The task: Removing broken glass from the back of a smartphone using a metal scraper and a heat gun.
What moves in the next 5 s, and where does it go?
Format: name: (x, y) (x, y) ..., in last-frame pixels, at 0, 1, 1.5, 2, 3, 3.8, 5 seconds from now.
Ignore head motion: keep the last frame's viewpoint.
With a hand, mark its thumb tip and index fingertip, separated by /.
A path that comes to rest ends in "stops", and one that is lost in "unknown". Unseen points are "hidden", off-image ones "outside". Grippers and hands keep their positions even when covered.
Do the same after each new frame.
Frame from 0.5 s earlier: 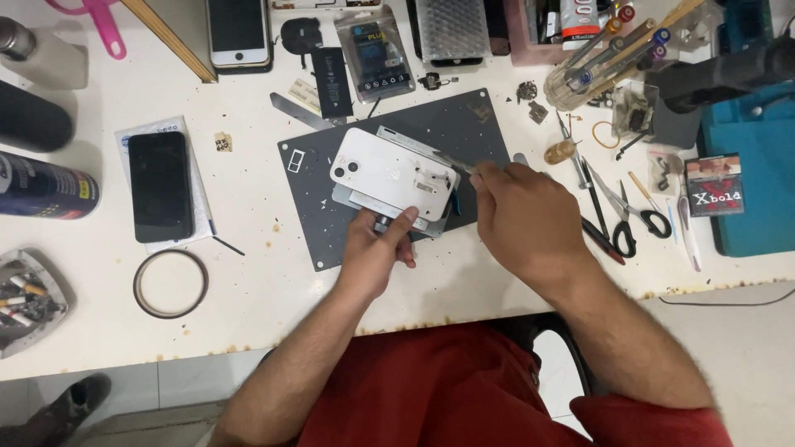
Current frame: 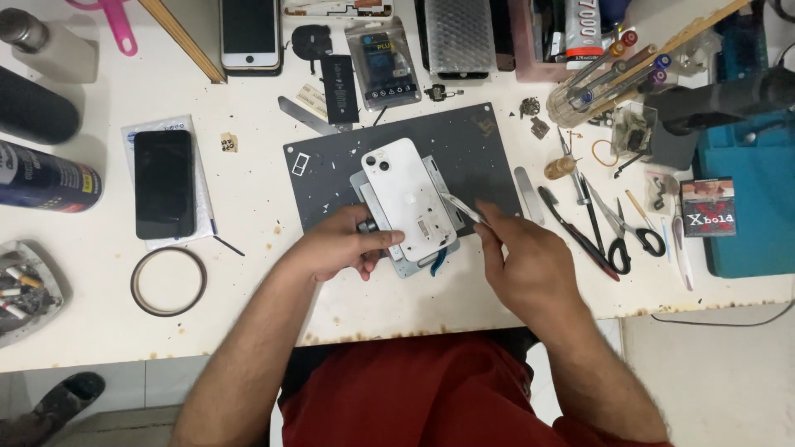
thin metal scraper: (470, 212) (453, 219) (456, 224) (450, 216) (450, 222) (484, 177) (450, 226)
left hand: (402, 238)/(391, 234) (402, 240)/(394, 237) (402, 240)/(394, 239) (402, 240)/(393, 239) (402, 240)/(392, 239) (392, 232)/(388, 234) (387, 215)/(373, 180)
right hand: (481, 225)/(482, 208) (479, 244)/(471, 229) (477, 251)/(467, 228) (486, 248)/(472, 225) (485, 241)/(468, 219) (466, 195)/(471, 201) (465, 243)/(456, 229)

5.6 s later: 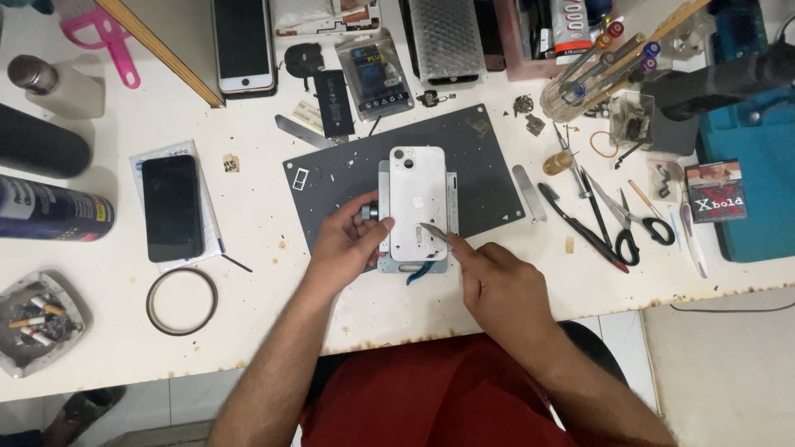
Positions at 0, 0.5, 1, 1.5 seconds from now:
thin metal scraper: (442, 236) (443, 236) (447, 238) (458, 228)
left hand: (386, 227)/(381, 202) (387, 226)/(381, 203) (395, 229)/(390, 208) (406, 228)/(393, 211)
right hand: (466, 257)/(452, 242) (466, 259)/(452, 243) (470, 266)/(457, 243) (479, 252)/(467, 232)

